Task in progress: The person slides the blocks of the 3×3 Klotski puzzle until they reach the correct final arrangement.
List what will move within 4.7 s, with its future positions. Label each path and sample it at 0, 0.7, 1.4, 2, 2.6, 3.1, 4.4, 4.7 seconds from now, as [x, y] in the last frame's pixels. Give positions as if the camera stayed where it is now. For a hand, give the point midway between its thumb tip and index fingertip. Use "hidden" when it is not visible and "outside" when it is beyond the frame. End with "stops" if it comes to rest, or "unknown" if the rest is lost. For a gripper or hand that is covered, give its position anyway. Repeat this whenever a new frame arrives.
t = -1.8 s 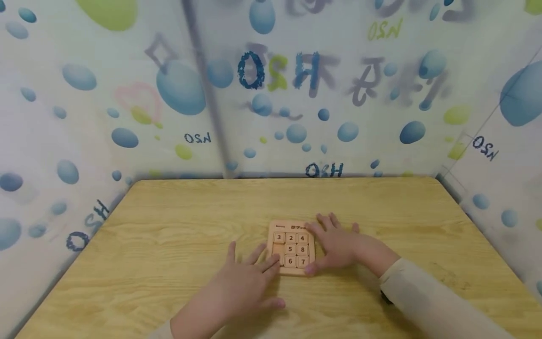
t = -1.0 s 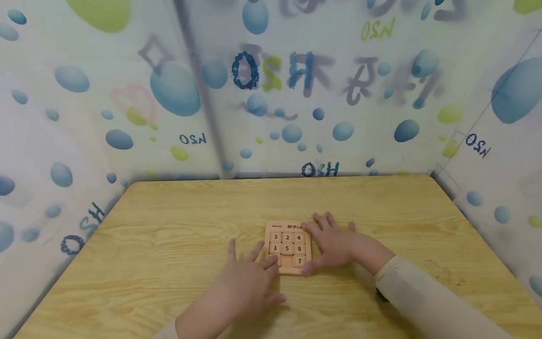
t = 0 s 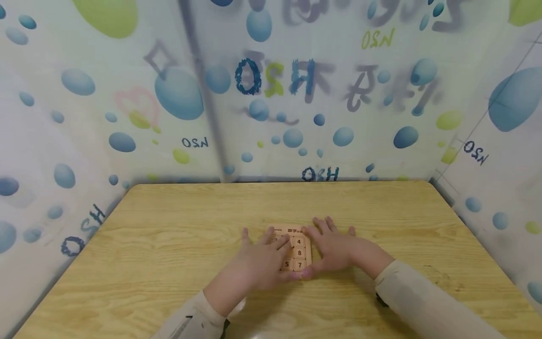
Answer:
wooden tile number 3: hidden hidden hidden hidden hidden [275, 252] [276, 239] [276, 239]
left hand: [294, 259] [289, 255] [294, 261] [288, 257] [289, 256] [287, 275] [295, 274] [283, 278]

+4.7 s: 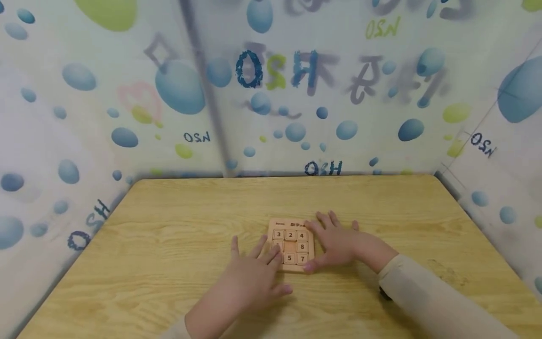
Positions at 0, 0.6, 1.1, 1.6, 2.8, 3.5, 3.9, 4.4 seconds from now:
wooden tile number 1: [278, 246] [278, 246] [278, 246] hidden hidden hidden hidden [278, 257]
wooden tile number 2: [290, 235] [290, 235] [290, 235] [290, 235] [290, 235] [289, 246] [289, 246] [289, 235]
wooden tile number 5: [290, 258] [290, 258] [290, 258] [290, 258] [278, 246] stops
left hand: [286, 272] [287, 274] [293, 271] [287, 261] [289, 266] [296, 267] [297, 263] [294, 275]

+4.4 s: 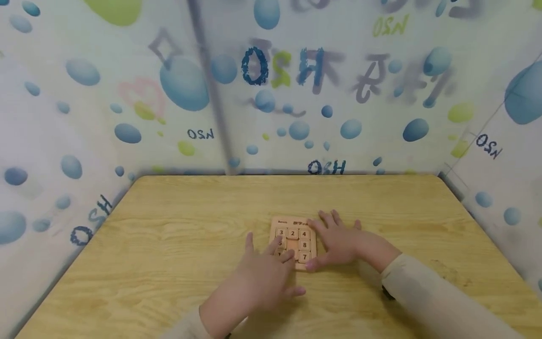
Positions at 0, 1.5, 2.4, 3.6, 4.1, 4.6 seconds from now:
wooden tile number 5: [280, 244] [280, 244] [280, 244] [280, 244] [291, 245] [294, 244]
wooden tile number 6: [291, 256] [293, 245] [293, 245] [293, 257] hidden hidden
wooden tile number 7: [305, 257] [305, 257] [293, 258] [307, 257] stops

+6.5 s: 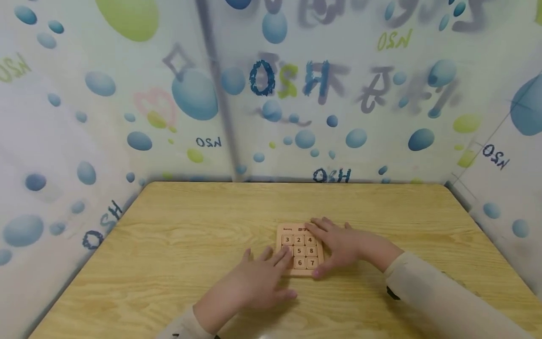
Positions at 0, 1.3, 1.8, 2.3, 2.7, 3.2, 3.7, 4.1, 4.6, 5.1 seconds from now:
wooden tile number 4: [310, 240] [310, 240] [310, 240] [310, 240] [310, 240] [310, 240] [310, 240] [310, 240] [310, 240] [299, 239]
left hand: [292, 273] [294, 277] [307, 288] [305, 289] [304, 287] [305, 274] [310, 282] [306, 266] [318, 270] [310, 267]

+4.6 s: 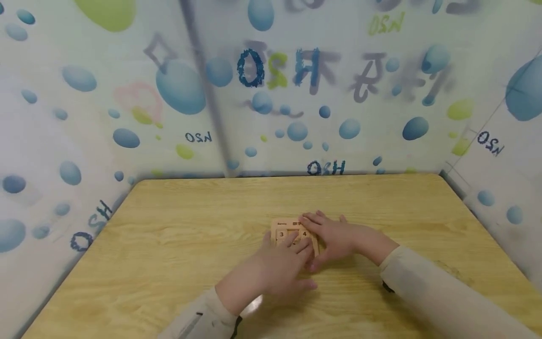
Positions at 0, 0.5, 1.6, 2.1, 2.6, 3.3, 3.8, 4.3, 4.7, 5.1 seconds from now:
wooden tile number 1: [282, 245] [282, 245] [282, 245] [282, 245] [282, 245] [282, 256] stops
wooden tile number 2: [293, 244] [293, 244] [293, 244] [293, 244] [293, 244] [293, 244] [292, 246] [281, 246] stops
wooden tile number 4: [304, 234] [292, 235] stops
wooden tile number 5: hidden hidden [294, 257] [306, 257] stops
wooden tile number 6: hidden hidden hidden [282, 257] [293, 257] stops
wooden tile number 8: [306, 245] [306, 245] [304, 234] stops
left hand: [313, 265] [304, 263] [301, 276] [284, 280] [300, 279] [282, 276] [293, 267] [280, 267] [284, 255] [308, 271]

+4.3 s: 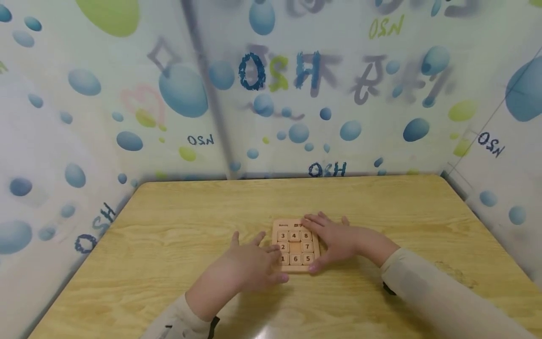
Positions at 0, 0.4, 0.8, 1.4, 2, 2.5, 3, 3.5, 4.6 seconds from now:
wooden tile number 7: [307, 247] [307, 247] [307, 246] [307, 246] [307, 247] [307, 247] [307, 246] [307, 246] [295, 246]
left hand: [282, 267] [285, 255] [310, 272] [308, 259] [284, 258] [310, 261] unknown

